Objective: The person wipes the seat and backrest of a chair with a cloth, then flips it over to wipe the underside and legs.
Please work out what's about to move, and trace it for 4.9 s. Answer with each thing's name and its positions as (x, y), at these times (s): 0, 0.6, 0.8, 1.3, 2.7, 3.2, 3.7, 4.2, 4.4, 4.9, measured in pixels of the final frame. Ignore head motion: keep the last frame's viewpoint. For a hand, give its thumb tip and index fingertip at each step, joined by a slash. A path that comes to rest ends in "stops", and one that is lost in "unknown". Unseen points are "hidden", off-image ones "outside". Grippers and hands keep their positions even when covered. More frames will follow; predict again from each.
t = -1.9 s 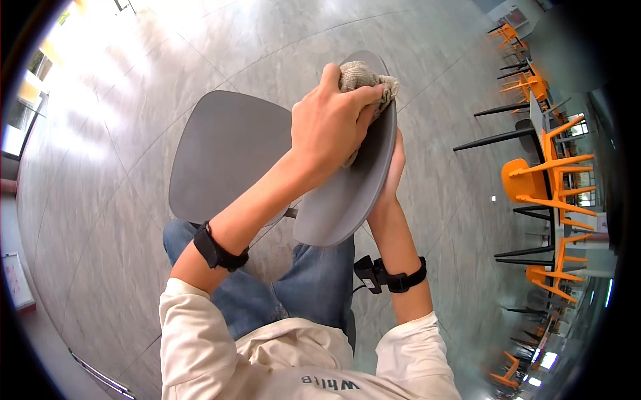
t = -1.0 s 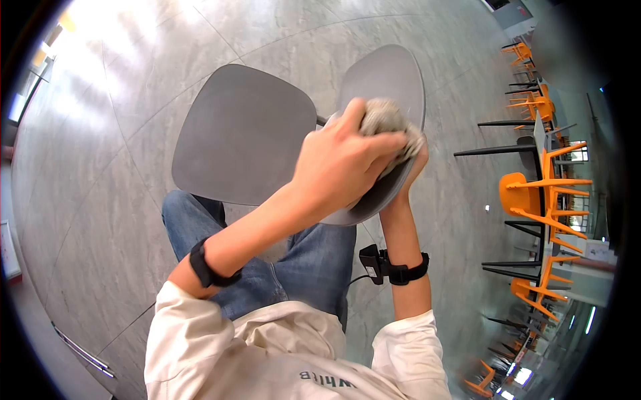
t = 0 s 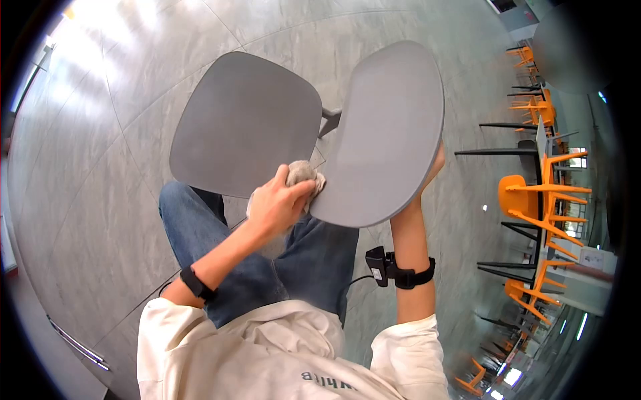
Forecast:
gray plastic chair: (319, 130) (321, 133) (315, 131) (331, 140) (326, 138) (334, 130) (333, 132) (323, 128) (325, 131) (315, 128)
beige cleaning cloth: (301, 182) (397, 62) (397, 96) (395, 51) (355, 84) (349, 88) (354, 73) (335, 163) (349, 105) (325, 159)
left hand: (305, 196)/(316, 184) (406, 75)/(411, 72) (398, 116)/(412, 111) (402, 48)/(397, 48) (363, 96)/(368, 88) (356, 94)/(356, 87) (363, 75)/(361, 73) (331, 187)/(352, 174) (349, 122)/(358, 115) (325, 174)/(337, 168)
right hand: (404, 127)/(409, 125) (426, 129)/(410, 115) (425, 128)/(408, 114) (409, 127)/(405, 121) (400, 134)/(406, 133) (403, 130)/(408, 125) (405, 128)/(406, 123) (399, 134)/(406, 129) (400, 131)/(406, 128) (396, 137)/(408, 131)

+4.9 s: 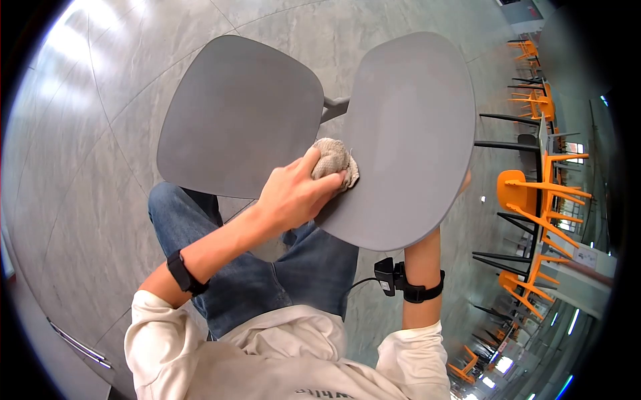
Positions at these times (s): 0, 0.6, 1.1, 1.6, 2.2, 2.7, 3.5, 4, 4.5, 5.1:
gray plastic chair: (322, 130) (319, 132) (319, 137) (325, 122) (330, 122) (341, 128) (355, 119) (356, 122) (342, 134) (323, 148)
beige cleaning cloth: (333, 164) (355, 162) (382, 74) (398, 118) (369, 186) (344, 103) (357, 71) (350, 94) (490, 78) (259, 218)
left hand: (332, 181)/(346, 175) (350, 192)/(361, 188) (382, 84)/(390, 77) (397, 143)/(415, 133) (361, 218)/(390, 207) (350, 97)/(343, 95) (363, 75)/(363, 68) (356, 91)/(355, 85) (482, 93)/(497, 85) (241, 194)/(254, 189)
right hand: (417, 147)/(429, 139) (425, 142)/(426, 136) (422, 141)/(423, 127) (432, 136)/(430, 125) (434, 137)/(431, 132) (431, 133)/(430, 129) (451, 141)/(439, 142) (456, 143)/(442, 139) (449, 139)/(439, 128) (445, 137)/(426, 123)

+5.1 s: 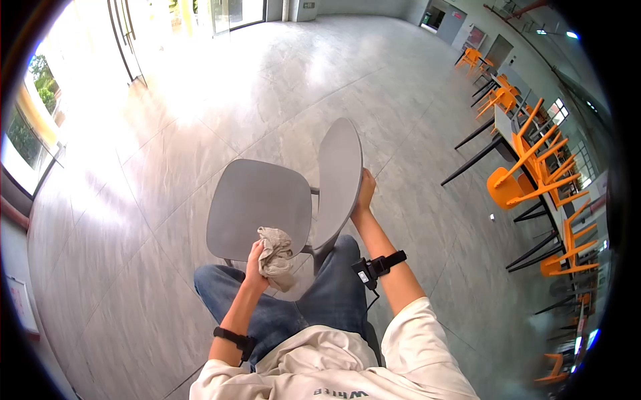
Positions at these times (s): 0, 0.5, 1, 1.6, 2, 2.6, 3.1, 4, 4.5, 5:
gray plastic chair: (298, 203) (292, 206) (289, 201) (291, 179) (291, 178) (291, 191) (291, 194) (255, 181) (290, 237) (304, 247)
beige cleaning cloth: (275, 257) (226, 255) (258, 250) (228, 228) (230, 228) (236, 254) (243, 244) (247, 230) (232, 299) (244, 295)
left hand: (262, 242)/(269, 239) (209, 247)/(223, 238) (241, 233)/(254, 231) (217, 214)/(223, 215) (219, 212)/(231, 213) (229, 239)/(241, 242) (232, 234)/(242, 235) (235, 223)/(252, 222) (238, 302)/(234, 280) (238, 281)/(244, 273)
right hand: (360, 169)/(349, 168) (343, 187)/(349, 173) (334, 219)/(342, 201) (350, 152)/(349, 146) (359, 142)/(359, 136) (365, 150)/(361, 137) (357, 139)/(355, 129) (326, 148)/(301, 137) (366, 242)/(344, 234) (372, 270)/(353, 255)

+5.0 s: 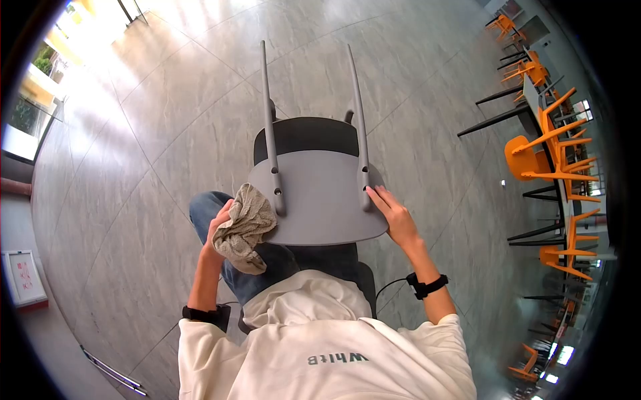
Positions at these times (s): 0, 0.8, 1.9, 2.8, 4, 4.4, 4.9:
gray plastic chair: (314, 175) (312, 169) (314, 168) (315, 167) (322, 164) stops
beige cleaning cloth: (244, 227) (263, 178) (258, 191) (251, 166) (290, 170) (288, 148) (283, 95)
left hand: (238, 211)/(245, 202) (266, 186)/(261, 164) (259, 209)/(267, 185) (241, 173)/(273, 169) (293, 191)/(299, 176) (288, 163)/(296, 148) (287, 100)/(287, 89)
right hand: (388, 210)/(369, 189) (343, 226)/(325, 211) (340, 225)/(327, 213) stops

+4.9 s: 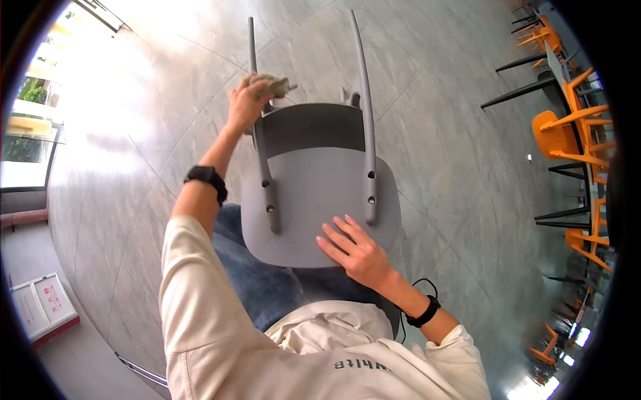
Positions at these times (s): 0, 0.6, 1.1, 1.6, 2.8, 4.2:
gray plastic chair: (317, 173) (310, 181) (312, 184) (310, 188) (325, 181) (322, 181)
beige cleaning cloth: (267, 90) (280, 251) (247, 187) (289, 283) (292, 222) (293, 244)
left hand: (272, 95)/(270, 82) (287, 279)/(286, 271) (247, 188)/(240, 173) (289, 294)/(290, 277) (298, 153)/(295, 145) (308, 224)/(316, 213)
right hand: (338, 251)/(323, 238) (341, 252)/(326, 238) (343, 249)/(324, 237) (345, 250)/(326, 238) (346, 247)/(338, 229) (349, 252)/(341, 231)

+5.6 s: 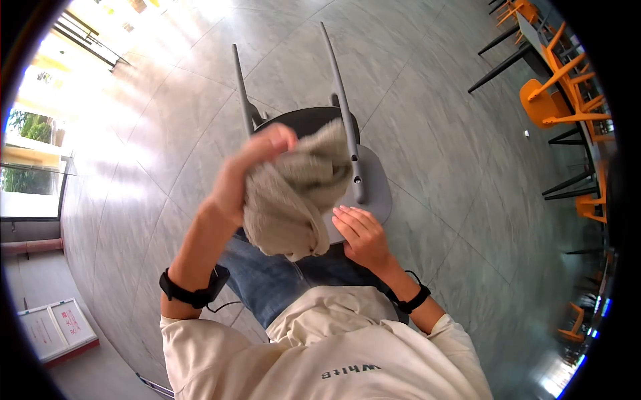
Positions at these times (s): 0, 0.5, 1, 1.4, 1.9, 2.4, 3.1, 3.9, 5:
beige cleaning cloth: (292, 190) (250, 88) (307, 175) (315, 159) (323, 156) (330, 214) (317, 195) (340, 240) (349, 191)
left hand: (278, 138)/(290, 147) (185, 47)/(219, 35) (332, 188)/(329, 159) (336, 159)/(333, 145) (342, 152)/(344, 137) (345, 212)/(351, 189) (332, 201)/(336, 182) (356, 245)/(362, 223) (262, 129)/(244, 111)
right hand: (346, 229)/(337, 219) (346, 226)/(337, 218) (347, 228)/(339, 220) (347, 231)/(337, 222) (373, 203)/(389, 186) (376, 200)/(378, 188) (365, 208)/(367, 199) (383, 191)/(358, 199) (337, 220)/(340, 200)

